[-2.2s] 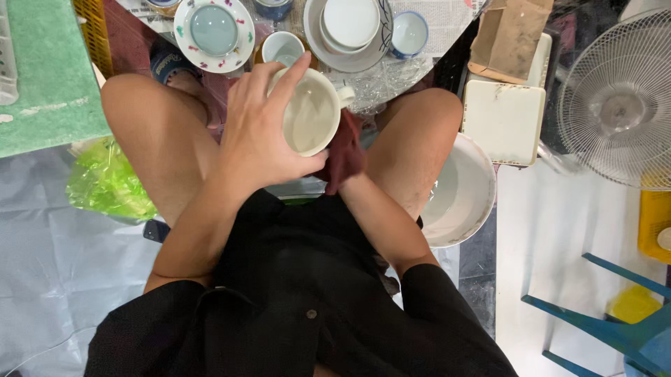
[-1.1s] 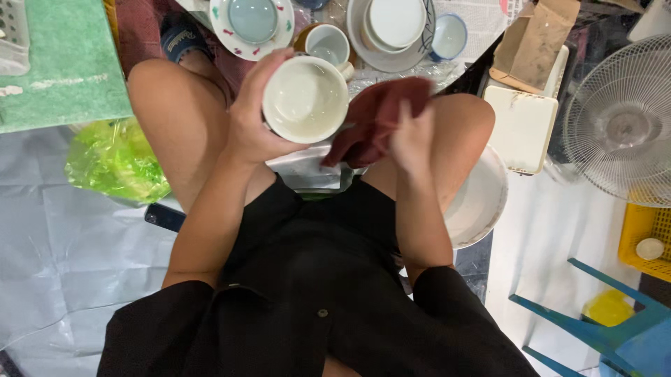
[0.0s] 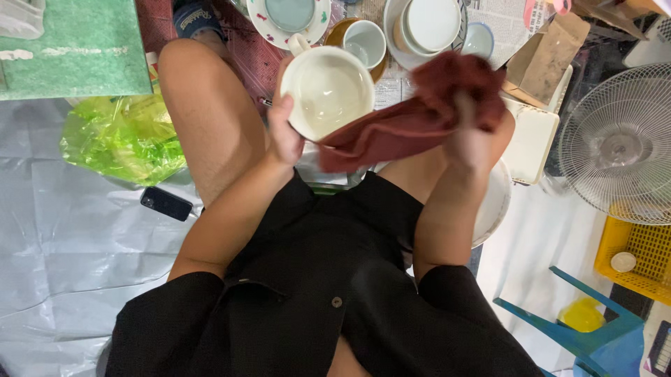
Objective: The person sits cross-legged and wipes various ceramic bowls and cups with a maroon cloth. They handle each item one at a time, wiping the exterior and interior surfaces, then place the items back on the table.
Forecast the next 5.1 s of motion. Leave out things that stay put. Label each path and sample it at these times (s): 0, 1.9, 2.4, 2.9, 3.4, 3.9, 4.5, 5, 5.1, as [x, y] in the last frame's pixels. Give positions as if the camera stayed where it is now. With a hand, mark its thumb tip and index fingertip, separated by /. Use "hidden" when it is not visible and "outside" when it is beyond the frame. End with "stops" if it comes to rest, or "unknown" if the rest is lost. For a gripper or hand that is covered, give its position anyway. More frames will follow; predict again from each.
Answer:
cream ceramic mug with handle: [327, 93] outside outside outside hidden hidden hidden hidden hidden
maroon cloth: [419, 115] [554, 68] [559, 83] [571, 110] [577, 103] [576, 249] [557, 289] [590, 239] [613, 214]
blue and white checkered bowl: [476, 42] [476, 42] [476, 42] [476, 42] [496, 50] [582, 135] [499, 183] [517, 211] [503, 182]
left hand: [286, 96]/[302, 55] outside outside [494, 38]/[510, 4] [468, 66]/[512, 24] [543, 147]/[602, 118] [500, 206]/[507, 202] [493, 233]/[548, 192] [482, 213]/[525, 156]
right hand: [461, 85]/[475, 59] [633, 115]/[638, 66] [620, 123]/[632, 78] [625, 132]/[639, 107] [625, 131]/[648, 105] [618, 277]/[650, 288] [601, 325]/[621, 326] [654, 273]/[661, 236] outside

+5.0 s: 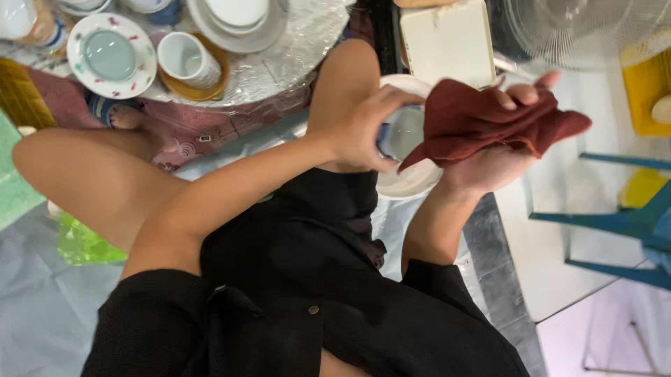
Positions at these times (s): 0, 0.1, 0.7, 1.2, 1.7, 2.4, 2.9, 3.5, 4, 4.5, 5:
maroon cloth: [488, 124] [450, 94] [116, 89] [195, 76] [168, 100] [200, 78] [211, 7] [169, 116] [213, 31] [29, 146] [47, 114]
blue and white checkered bowl: [402, 133] [330, 115] outside outside [60, 113] outside outside outside outside outside [44, 155]
left hand: [396, 166]/[420, 97] [359, 154]/[357, 78] [118, 115]/[130, 63] [206, 132]/[135, 76] [140, 97]/[187, 85] [178, 120]/[127, 64] [1, 145]/[98, 86] [33, 132]/[152, 99] [51, 124]/[149, 85] [108, 119]/[133, 62] [119, 114]/[148, 71]
right hand: [572, 126]/[553, 82] [539, 102]/[507, 50] [169, 94]/[130, 85] [214, 109]/[200, 110] [198, 121]/[186, 111] [203, 103]/[186, 101] [236, 18]/[210, 50] [202, 137]/[185, 117] [250, 13]/outside [87, 180]/[1, 110] [73, 134]/[22, 48]

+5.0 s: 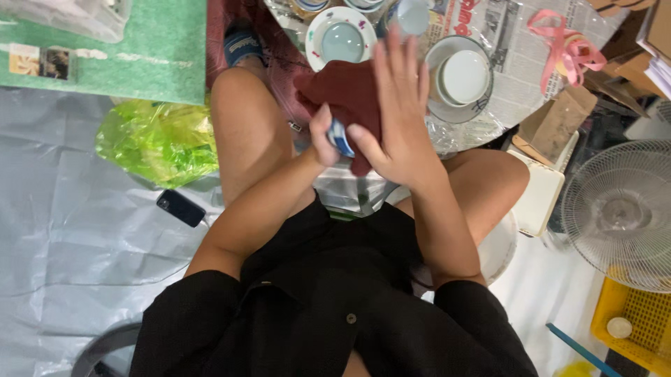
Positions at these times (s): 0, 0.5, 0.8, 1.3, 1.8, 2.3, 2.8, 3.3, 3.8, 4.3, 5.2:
maroon cloth: [346, 99] [335, 91] [350, 97] [344, 111] [345, 116] [339, 112] [344, 128] [351, 127] [396, 101] [417, 107] [384, 106]
blue and white checkered bowl: [339, 136] [341, 129] [343, 127] hidden hidden hidden hidden [328, 146] [385, 142] [378, 140] [383, 143]
left hand: [326, 103]/[367, 88] [331, 98]/[360, 83] [330, 134]/[351, 92] [363, 81]/[364, 91] [335, 74]/[358, 77] [326, 79]/[352, 71] [318, 103]/[351, 88] [331, 125]/[351, 104] [384, 181]/[367, 102] [389, 175]/[394, 105] [392, 176]/[392, 109]
right hand: [352, 128]/[381, 52] [351, 132]/[364, 54] [365, 146]/[382, 79] [455, 366]/outside outside outside [337, 180]/[364, 95] [364, 168]/[375, 108] [391, 162]/[379, 140] [412, 151]/[415, 112] [411, 145]/[396, 116]

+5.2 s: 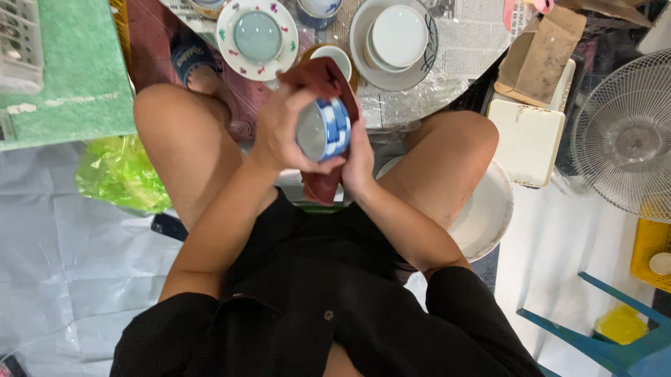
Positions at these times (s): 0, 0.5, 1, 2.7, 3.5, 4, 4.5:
maroon cloth: [327, 89] [342, 123] [380, 98] [451, 108] [459, 114] [460, 121] [569, 287]
blue and white checkered bowl: [323, 129] [309, 118] [306, 103] hidden hidden hidden hidden
small shallow white dish: [399, 35] [399, 35] [399, 35] [399, 35] [399, 35] [405, 52] hidden
left hand: [344, 159]/[318, 92] [336, 141]/[298, 84] [325, 131]/[289, 76] outside [407, 82]/[425, 14] [393, 84]/[419, 21] unknown
right hand: [364, 121]/[346, 95] [349, 113]/[338, 99] [413, 105]/[409, 84] [503, 101]/[472, 114] [505, 115]/[480, 96] [517, 115]/[490, 88] [605, 292]/[592, 297]

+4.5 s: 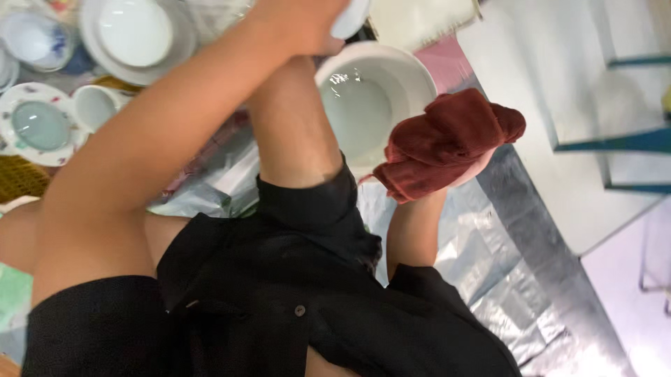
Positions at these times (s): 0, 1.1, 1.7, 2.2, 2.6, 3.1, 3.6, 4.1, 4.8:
maroon cloth: [446, 141] [198, 210] outside outside [66, 149] outside [15, 267] outside [102, 193]
small shallow white dish: hidden [114, 181] [66, 227] [57, 218] [48, 209] [53, 189] [45, 179] [53, 187] [68, 200]
right hand: [485, 122]/[471, 137] [162, 166]/[153, 123] [50, 281]/outside [27, 230]/outside [56, 102]/[40, 64] outside [13, 228]/outside [21, 242]/outside [112, 194]/[107, 173]

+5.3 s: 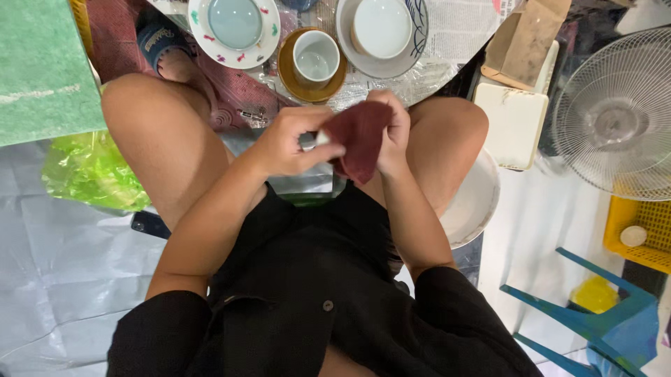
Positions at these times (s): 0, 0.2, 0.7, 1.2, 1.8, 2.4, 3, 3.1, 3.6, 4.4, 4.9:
maroon cloth: [359, 136] [343, 113] [354, 119] [321, 99] [340, 89] [339, 95] [329, 95] [338, 93] [330, 92] [315, 101] [323, 107]
small shallow white dish: [327, 137] [313, 115] [329, 122] [291, 95] [314, 79] [309, 86] [295, 70] [302, 77] [299, 88] [294, 74] [329, 134]
left hand: [335, 154]/[333, 131] [327, 125]/[320, 115] [336, 128]/[330, 115] [289, 100]/[288, 80] [291, 79]/[300, 90] [317, 113]/[312, 85] [296, 93]/[307, 80] [308, 108]/[306, 67] [315, 101]/[308, 71] [292, 87]/[304, 80] [269, 111]/[284, 55]
right hand: [368, 119]/[366, 112] [368, 114]/[363, 85] [376, 92]/[370, 98] [347, 111]/[330, 82] [366, 93]/[358, 69] [357, 104]/[355, 74] [357, 106]/[348, 76] [360, 100]/[353, 68] [361, 95]/[352, 72] [337, 133]/[342, 96] [373, 109]/[369, 80]

